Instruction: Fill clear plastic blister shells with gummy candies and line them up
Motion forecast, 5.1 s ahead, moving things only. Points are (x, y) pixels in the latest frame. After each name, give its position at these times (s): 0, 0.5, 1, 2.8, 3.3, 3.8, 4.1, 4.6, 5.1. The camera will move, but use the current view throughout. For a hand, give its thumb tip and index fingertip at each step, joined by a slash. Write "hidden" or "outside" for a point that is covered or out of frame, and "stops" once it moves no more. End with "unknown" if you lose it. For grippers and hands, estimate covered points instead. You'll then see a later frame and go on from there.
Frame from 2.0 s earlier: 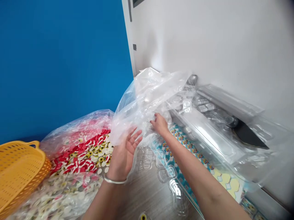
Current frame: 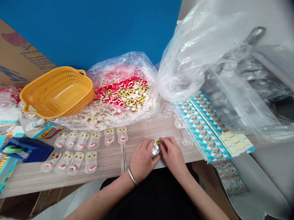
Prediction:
clear blister shell with gummy eyes and mouth: (156, 149) (105, 160) (105, 156) (104, 154) stops
clear blister shell with gummy eyes and mouth: hidden hidden (186, 146) (128, 112) (129, 110) (128, 111) (128, 112) (132, 111) (152, 115)
left hand: (157, 154)/(157, 143) (109, 162)/(104, 157) (120, 154)/(112, 143) (126, 106)/(127, 106) (127, 101)/(132, 103) unknown
right hand: (162, 144)/(158, 141) (131, 154)/(128, 151) (180, 146)/(181, 141) (134, 99)/(133, 99) (132, 107)/(129, 108) (133, 106)/(130, 106) (133, 102)/(132, 102) (140, 101)/(138, 102) (154, 119)/(151, 121)

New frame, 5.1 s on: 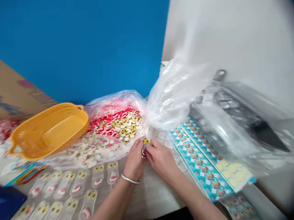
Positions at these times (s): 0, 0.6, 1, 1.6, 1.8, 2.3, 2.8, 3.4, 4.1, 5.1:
clear blister shell with gummy eyes and mouth: (145, 147) (162, 150) (163, 150) (168, 152) (164, 153) (157, 153) (155, 148) (167, 149) (147, 174) (125, 167)
clear plastic blister lid: hidden hidden hidden (177, 149) (175, 153) (176, 134) hidden hidden hidden hidden
left hand: (146, 140)/(148, 139) (162, 144)/(162, 141) (162, 144)/(163, 142) (172, 146)/(167, 142) (172, 151)/(163, 143) (163, 148)/(158, 145) (158, 145)/(156, 142) (162, 140)/(166, 140) (149, 173)/(145, 163) (155, 171)/(154, 160)
right hand: (147, 152)/(144, 154) (173, 115)/(174, 112) (174, 119)/(173, 112) (181, 150)/(181, 147) (176, 156)/(179, 153) (177, 130)/(175, 131) (173, 111)/(170, 110) (181, 136)/(179, 133) (147, 175)/(149, 176) (169, 162)/(169, 161)

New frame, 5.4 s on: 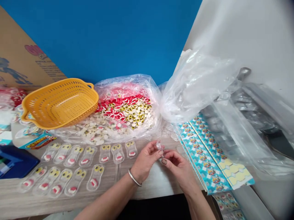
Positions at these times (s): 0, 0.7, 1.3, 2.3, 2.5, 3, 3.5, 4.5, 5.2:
clear blister shell with gummy eyes and mouth: (160, 152) (128, 133) (123, 129) (128, 131) (128, 131) (128, 128) (130, 128) (166, 142) (173, 104)
left hand: (164, 151)/(161, 142) (126, 126)/(129, 124) (124, 124)/(126, 123) (131, 123)/(133, 122) (129, 122)/(134, 122) (129, 121)/(130, 122) (129, 121)/(132, 119) (167, 138)/(166, 134) (172, 101)/(176, 96)
right hand: (162, 159)/(164, 161) (148, 127)/(146, 126) (141, 118)/(139, 117) (135, 127)/(134, 128) (133, 129)/(132, 130) (145, 107)/(143, 107) (144, 108)/(146, 108) (179, 138)/(175, 133) (184, 110)/(181, 108)

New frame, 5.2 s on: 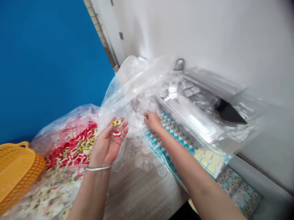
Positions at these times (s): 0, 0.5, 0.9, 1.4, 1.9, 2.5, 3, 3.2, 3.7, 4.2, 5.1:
clear blister shell with gummy eyes and mouth: (117, 128) (116, 132) (116, 132) (127, 148) (133, 196) outside outside outside outside hidden hidden
clear blister shell with gummy eyes and mouth: hidden hidden hidden hidden hidden hidden hidden (136, 171) (115, 183) (83, 182) (87, 176)
left hand: (115, 125)/(117, 119) (115, 129)/(116, 121) (115, 129)/(116, 121) (125, 140)/(130, 135) (140, 186)/(141, 173) outside outside outside (108, 180)/(114, 171) (75, 175)/(83, 170) (81, 169)/(90, 165)
right hand: (146, 119)/(145, 116) (144, 111)/(144, 111) (138, 111)/(139, 110) (146, 120)/(143, 118) (152, 203)/(138, 199) outside outside (135, 184)/(135, 178) (118, 190)/(116, 186) (104, 150)/(102, 151) (92, 168)/(88, 169)

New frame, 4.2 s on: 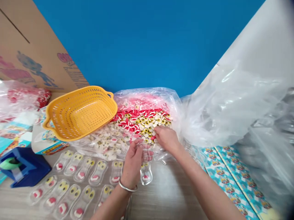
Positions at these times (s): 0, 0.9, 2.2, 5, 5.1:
clear blister shell with gummy eyes and mouth: (145, 152) (149, 149) (157, 153) (199, 175) (201, 178)
left hand: (144, 143)/(143, 141) (150, 141)/(151, 141) (157, 148)/(157, 143) (202, 167)/(197, 161) (202, 164)/(201, 163)
right hand: (158, 133)/(155, 133) (153, 145)/(149, 143) (160, 172)/(156, 167) (220, 130)/(212, 126) (225, 150)/(215, 143)

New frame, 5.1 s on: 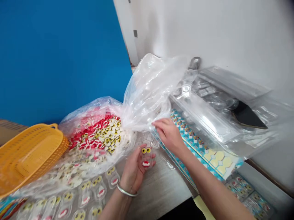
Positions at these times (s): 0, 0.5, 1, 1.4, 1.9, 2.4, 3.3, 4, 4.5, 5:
clear blister shell with gummy eyes and mouth: (147, 157) (148, 178) (146, 178) (145, 175) (145, 186) (130, 198) (119, 174) (119, 177) stops
empty clear blister shell: hidden hidden hidden hidden hidden hidden hidden (143, 166) (147, 174) (105, 169)
clear plastic blister lid: (155, 131) (152, 171) (151, 169) hidden hidden hidden hidden hidden hidden hidden
left hand: (143, 146)/(147, 145) (148, 162)/(154, 160) (146, 166)/(148, 161) (145, 164)/(147, 159) (148, 176)/(151, 164) (131, 192)/(123, 166) (125, 183)/(131, 179) (140, 181)/(138, 168) (147, 177)/(145, 166) (102, 161)/(111, 159)
right hand: (156, 126)/(150, 124) (162, 172)/(151, 174) (156, 164)/(153, 156) (170, 144)/(174, 136) (149, 173)/(148, 171) (132, 181)/(133, 182) (133, 163)/(130, 158) (147, 169)/(150, 169) (146, 180)/(151, 167) (107, 169)/(108, 173)

